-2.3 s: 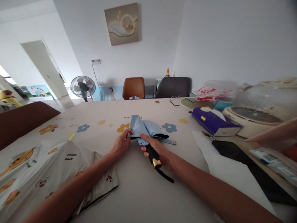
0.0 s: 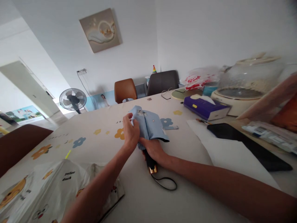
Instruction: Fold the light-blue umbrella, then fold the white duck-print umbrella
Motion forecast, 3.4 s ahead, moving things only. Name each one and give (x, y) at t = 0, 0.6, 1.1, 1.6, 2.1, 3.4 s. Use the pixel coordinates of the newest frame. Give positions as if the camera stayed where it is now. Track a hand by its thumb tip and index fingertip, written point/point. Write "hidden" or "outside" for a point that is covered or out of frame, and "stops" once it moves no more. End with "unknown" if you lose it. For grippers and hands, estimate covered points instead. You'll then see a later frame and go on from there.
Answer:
left hand: (135, 120)/(133, 115) (139, 122)/(140, 122) (136, 122)/(137, 124) (136, 123)/(131, 121) (155, 128)/(165, 129) (128, 132)/(127, 136)
right hand: (139, 140)/(142, 147) (137, 143)/(139, 148) (136, 141)/(133, 140) (137, 139)/(138, 142) (138, 140)/(138, 142) (144, 128)/(139, 141)

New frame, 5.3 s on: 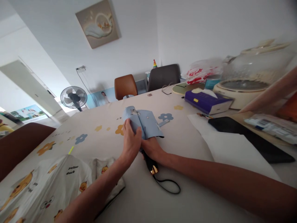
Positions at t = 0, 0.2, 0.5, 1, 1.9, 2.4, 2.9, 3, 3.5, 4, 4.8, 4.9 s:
light-blue folding umbrella: (142, 132) (142, 132) (138, 134) (134, 133) (138, 134) (141, 136) (139, 136) (140, 136) (140, 132) (138, 134) stops
left hand: (137, 128)/(131, 119) (137, 127)/(133, 122) (133, 122)/(135, 123) (130, 122)/(132, 121) (131, 122)/(135, 122) (152, 134)/(152, 127) (160, 129)/(163, 132) (160, 125)/(161, 128) (120, 130)/(127, 126) (123, 141)/(124, 137) (130, 140)/(130, 131) (135, 136)/(132, 125)

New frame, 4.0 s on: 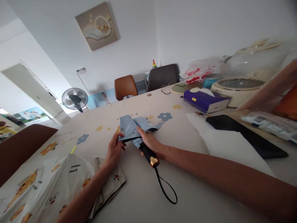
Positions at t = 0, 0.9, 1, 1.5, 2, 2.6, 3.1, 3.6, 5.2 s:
light-blue folding umbrella: (137, 133) (137, 131) (137, 131) (138, 132) (138, 134) (137, 132) (138, 132) (138, 128) (131, 126)
left hand: (123, 140)/(124, 136) (129, 138)/(130, 130) (135, 135)/(132, 125) (131, 118)/(126, 118) (126, 116)/(135, 120) unknown
right hand: (137, 127)/(136, 139) (133, 140)/(133, 142) (133, 140)/(132, 141) (134, 144)/(133, 142) (134, 138)/(135, 142) (133, 135)/(132, 138) (133, 139)/(132, 139) (137, 136)/(140, 138) (137, 122)/(134, 127)

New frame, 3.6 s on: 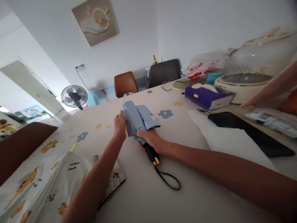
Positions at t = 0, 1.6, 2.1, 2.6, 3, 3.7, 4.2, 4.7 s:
light-blue folding umbrella: (138, 126) (130, 124) (134, 122) (136, 123) (144, 98) (133, 115) (138, 134) (139, 140)
right hand: (137, 134)/(139, 136) (137, 119)/(133, 124) (130, 127)/(129, 125) (133, 129)/(142, 133) (138, 115)/(145, 108) (128, 134)/(131, 127) (131, 136)/(137, 139) (133, 137)/(134, 143)

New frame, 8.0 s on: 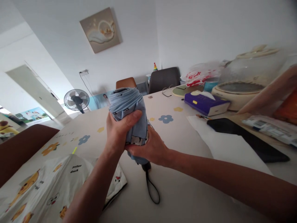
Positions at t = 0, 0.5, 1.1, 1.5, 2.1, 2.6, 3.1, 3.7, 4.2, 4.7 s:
light-blue folding umbrella: (135, 127) (134, 125) (150, 115) (144, 123) (132, 132) (123, 133) (120, 131) (124, 131) (129, 135) (141, 152)
left hand: (137, 112)/(132, 106) (136, 113)/(131, 105) (138, 113)/(153, 117) (147, 127)/(148, 126) (135, 138)/(139, 137) (123, 137)/(132, 132) (120, 135)/(126, 137) (124, 136)/(129, 139) (125, 146)/(133, 151) (141, 162)/(146, 154)
right hand: (127, 146)/(131, 134) (128, 145)/(131, 136) (144, 111)/(145, 115) (141, 117)/(145, 113) (143, 114)/(137, 117) (145, 113)/(139, 114) (139, 111)/(140, 121) (132, 119)/(135, 126) (149, 132)/(135, 133) unknown

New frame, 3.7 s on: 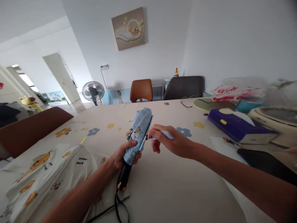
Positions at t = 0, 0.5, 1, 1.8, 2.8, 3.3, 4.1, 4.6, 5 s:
light-blue folding umbrella: (137, 138) (143, 143) (153, 168) (156, 171) (156, 168) (157, 169) (180, 214) (180, 213) (165, 155)
left hand: (136, 142)/(140, 147) (136, 155)/(144, 163) (153, 181)/(158, 171) (150, 159)/(157, 156) (149, 171)/(148, 163) (145, 163)/(147, 162) (152, 176)/(156, 174) (151, 175)/(154, 171) (152, 168)/(144, 154)
right hand: (152, 128)/(152, 136) (171, 150)/(155, 147) unknown

